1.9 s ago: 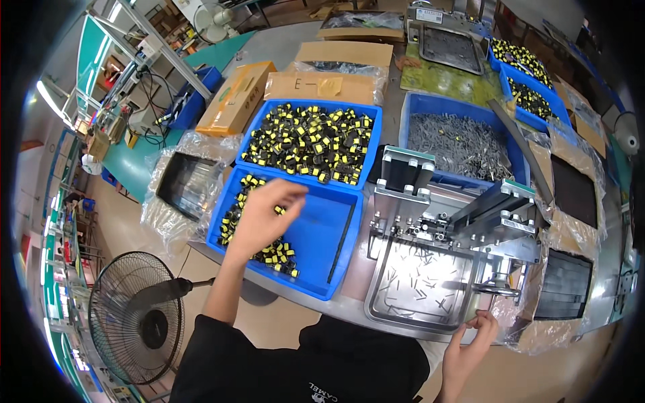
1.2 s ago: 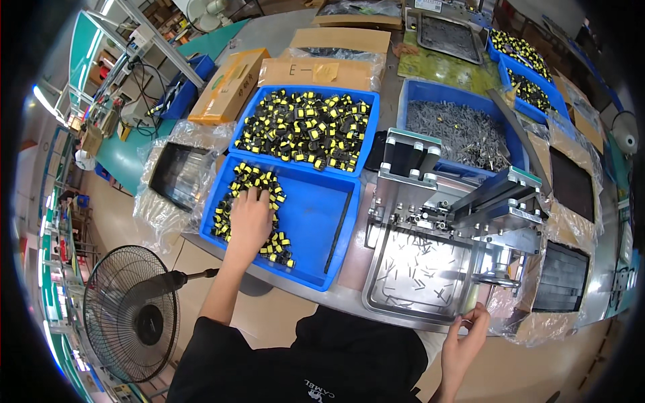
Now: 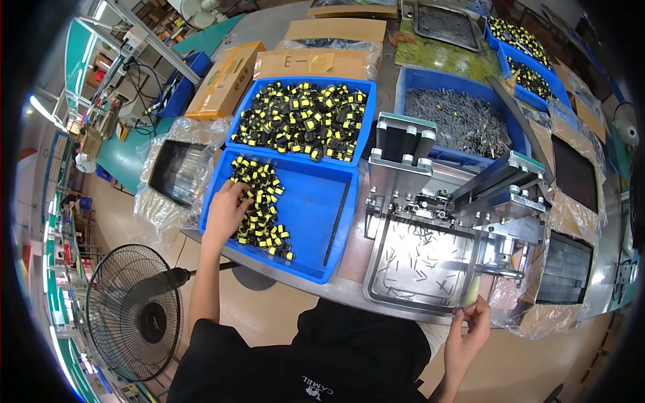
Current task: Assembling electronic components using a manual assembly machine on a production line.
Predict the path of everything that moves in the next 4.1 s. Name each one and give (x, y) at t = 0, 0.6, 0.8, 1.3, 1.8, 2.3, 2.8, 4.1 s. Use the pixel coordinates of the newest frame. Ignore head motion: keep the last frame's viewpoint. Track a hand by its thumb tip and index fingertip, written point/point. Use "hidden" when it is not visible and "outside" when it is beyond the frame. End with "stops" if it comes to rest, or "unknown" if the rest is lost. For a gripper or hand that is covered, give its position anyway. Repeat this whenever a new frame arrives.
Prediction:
small black and yellow transformer: hidden hidden hidden (246, 190) (312, 212) (355, 231) (353, 237) hidden
left hand: (250, 205)/(247, 191) (249, 197)/(244, 187) (251, 196)/(250, 183) (251, 196)/(245, 185) (306, 223)/(309, 203) (351, 245)/(355, 216) (339, 244)/(351, 219) (410, 240)/(425, 229)
right hand: (462, 313)/(468, 309) (462, 313)/(469, 309) (462, 314)/(470, 309) (461, 313)/(469, 308) (470, 309)/(492, 288) (474, 299)/(498, 263) (475, 297)/(503, 263) (474, 298)/(518, 286)

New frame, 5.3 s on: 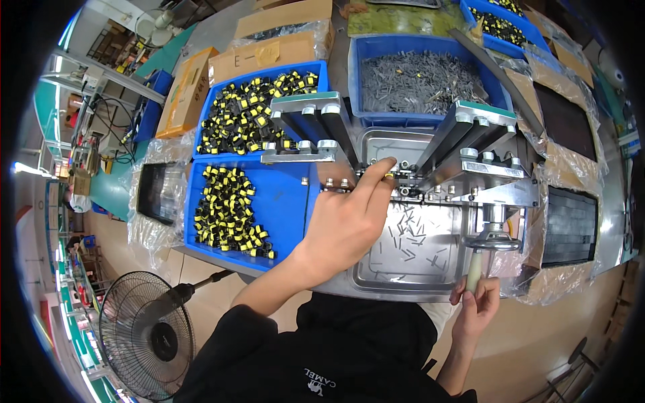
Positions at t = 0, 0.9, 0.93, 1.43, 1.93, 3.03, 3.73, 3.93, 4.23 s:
right hand: (467, 290)/(477, 295) (470, 287)/(476, 292) (476, 287)/(481, 294) (480, 284)/(488, 293) (477, 282)/(484, 299) (482, 285)/(488, 299) (499, 279)/(511, 277) (468, 282)/(477, 286) (497, 279)/(501, 287)

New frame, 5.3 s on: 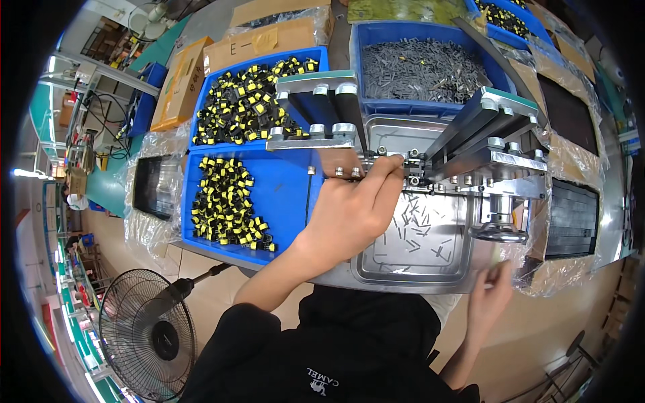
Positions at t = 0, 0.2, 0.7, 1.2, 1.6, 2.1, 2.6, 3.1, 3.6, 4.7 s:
small black and yellow transformer: hidden hidden hidden hidden hidden hidden (390, 181) (393, 180) (397, 226) (384, 259)
left hand: (381, 186)/(392, 176) (380, 187)/(392, 176) (379, 187)/(390, 175) (378, 193)/(391, 178) (379, 192)/(386, 180) (380, 196)/(384, 183) (377, 211)/(395, 182) (380, 212)/(388, 186) (375, 224)/(390, 201) (386, 268)/(389, 233)
right hand: (486, 268)/(492, 280) (483, 275)/(487, 286) (476, 273)/(483, 287) (490, 268)/(497, 222) (494, 265)/(502, 236) (489, 255)/(489, 245) (507, 238)/(491, 245) (479, 242)/(458, 246) (447, 294)/(456, 277) (393, 283)/(391, 272)

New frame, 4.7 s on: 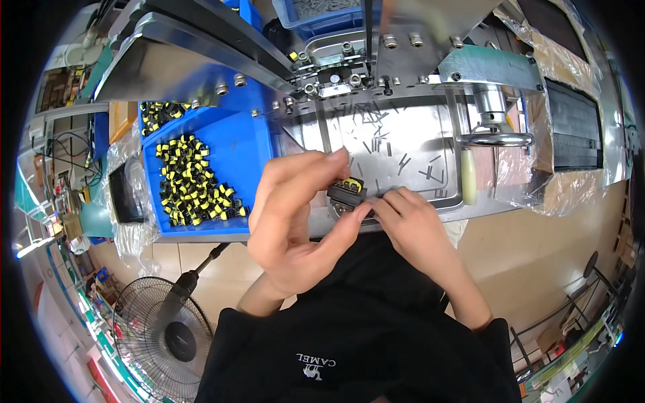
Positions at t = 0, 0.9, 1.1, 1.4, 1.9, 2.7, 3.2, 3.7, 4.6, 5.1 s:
small black and yellow transformer: (346, 193) (359, 184) (369, 184) (376, 186) (377, 196) (379, 213) (378, 211) (390, 195) (249, 164) (327, 178)
thin grey metal strip: hidden (395, 187) (390, 191) (395, 199) (396, 206) (399, 221) hidden hidden hidden hidden
left hand: (356, 204)/(338, 157) (362, 201)/(350, 158) (374, 203)/(359, 172) (376, 203)/(361, 175) (382, 212)/(363, 189) (388, 233)/(382, 213) (388, 233)/(359, 216) (397, 219)/(377, 193) (258, 193)/(212, 158) (332, 203)/(299, 173)
right hand: (382, 220)/(377, 208) (408, 190)/(405, 175) (405, 200)/(407, 184) (401, 209)/(415, 194) (406, 208)/(420, 195) (410, 226)/(421, 208) (395, 220)/(408, 200) (407, 205)/(420, 187) (417, 195)/(420, 178) (408, 202)/(410, 180)

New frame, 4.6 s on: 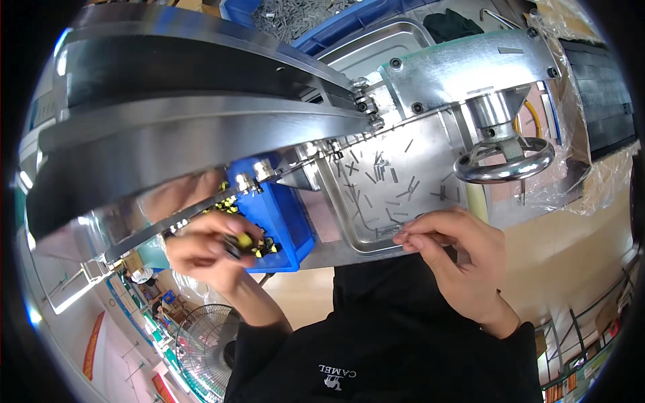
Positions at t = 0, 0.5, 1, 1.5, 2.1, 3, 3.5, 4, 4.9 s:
small black and yellow transformer: (240, 245) (312, 240) (360, 248) (367, 254) (382, 262) (233, 286) (336, 303) (362, 233) (373, 248)
thin grey metal strip: hidden hidden hidden hidden hidden hidden hidden (380, 241) (387, 254)
left hand: (248, 270)/(212, 244) (321, 261)/(283, 244) (372, 263)/(337, 247) (379, 271)/(339, 259) (391, 278)/(374, 264) (253, 319)/(206, 299) (335, 314)/(321, 298) (368, 246)/(347, 233) (376, 259)/(353, 249)
right hand: (412, 239)/(412, 222) (406, 245)/(406, 222) (395, 256)/(397, 244) (401, 263)/(401, 254) (399, 264)/(400, 240) (404, 241)/(394, 231) (389, 242)/(374, 223) (399, 245)/(395, 235) (403, 251)/(401, 244)

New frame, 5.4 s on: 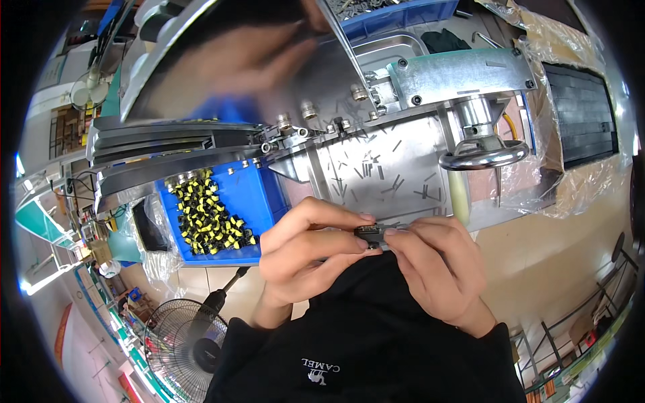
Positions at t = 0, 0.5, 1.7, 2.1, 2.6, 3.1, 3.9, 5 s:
small black and yellow transformer: (369, 236) (358, 263) hidden hidden (286, 223) (309, 212) hidden hidden
left hand: (373, 252)/(353, 239) (361, 283)/(344, 268) (287, 233)/(273, 216) (270, 226)/(265, 230) (293, 233)/(268, 216) (316, 224)/(300, 208) (327, 249)/(331, 230) (328, 258)/(334, 244)
right hand: (401, 241)/(398, 235) (374, 271)/(372, 249) (255, 217)/(246, 189) (275, 260)/(262, 232) outside unknown

